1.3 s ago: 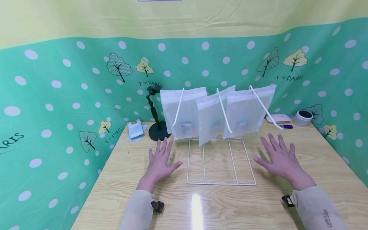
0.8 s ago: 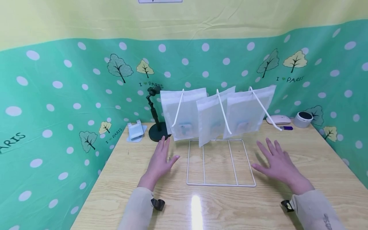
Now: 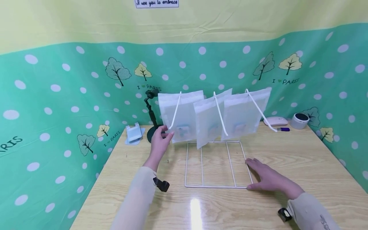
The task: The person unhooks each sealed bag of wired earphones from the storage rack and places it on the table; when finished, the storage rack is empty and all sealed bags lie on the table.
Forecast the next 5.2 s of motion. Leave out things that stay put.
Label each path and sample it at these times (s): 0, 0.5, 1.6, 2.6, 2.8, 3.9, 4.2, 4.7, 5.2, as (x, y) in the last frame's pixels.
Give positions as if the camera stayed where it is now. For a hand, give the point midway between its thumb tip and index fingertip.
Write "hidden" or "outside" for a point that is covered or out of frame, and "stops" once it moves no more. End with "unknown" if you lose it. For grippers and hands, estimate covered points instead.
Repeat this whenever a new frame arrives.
white sealed earphone bag: (181, 119) (181, 119) (178, 122) (175, 128) (175, 130) (176, 143) (174, 148) (171, 153) (148, 148)
left hand: (168, 129) (170, 127) (166, 130) (162, 136) (160, 139) (155, 155) (151, 160) (146, 167) (124, 164)

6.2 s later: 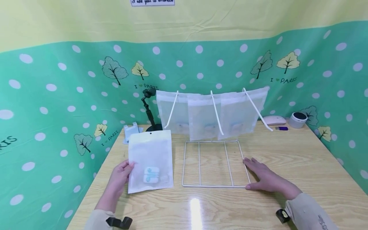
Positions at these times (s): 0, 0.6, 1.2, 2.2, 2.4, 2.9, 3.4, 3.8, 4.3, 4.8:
white sealed earphone bag: (151, 161) (162, 167) (166, 171) stops
left hand: (132, 164) (143, 166) (140, 162) (160, 132) (161, 128) (162, 122) (168, 126) (168, 127) (164, 128) (159, 128)

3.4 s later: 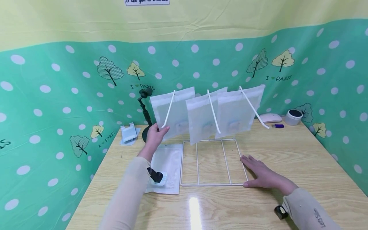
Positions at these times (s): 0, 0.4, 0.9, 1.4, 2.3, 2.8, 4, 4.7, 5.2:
white sealed earphone bag: (172, 114) (171, 115) (171, 117) (171, 119) (169, 126) (166, 135) (158, 157) (95, 145) (102, 162)
left hand: (165, 126) (165, 127) (161, 128) (156, 128) (154, 136) (150, 148) (131, 173) (75, 160) (81, 167)

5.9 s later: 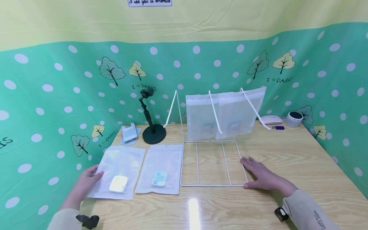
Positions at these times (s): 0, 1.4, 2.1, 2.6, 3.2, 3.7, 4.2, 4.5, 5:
left hand: (96, 170) (131, 159) (182, 176) stops

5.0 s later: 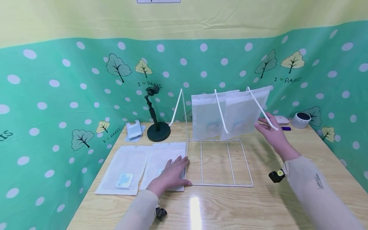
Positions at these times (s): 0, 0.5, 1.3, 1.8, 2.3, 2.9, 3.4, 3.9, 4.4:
white sealed earphone bag: (246, 112) (244, 113) (249, 116) (252, 124) (258, 133) (268, 147) (282, 152) (317, 132) (288, 148)
right hand: (260, 117) (258, 122) (264, 122) (267, 127) (273, 136) (284, 150) (297, 155) (325, 140) (303, 152)

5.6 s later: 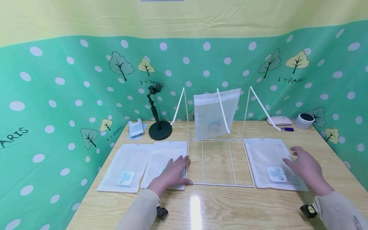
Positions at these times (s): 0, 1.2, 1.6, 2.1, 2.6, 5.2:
white sealed earphone bag: (216, 114) (216, 114) (216, 115) (218, 117) (223, 133) hidden
right hand: (289, 156) (233, 115) (230, 114) (232, 119) (238, 130) unknown

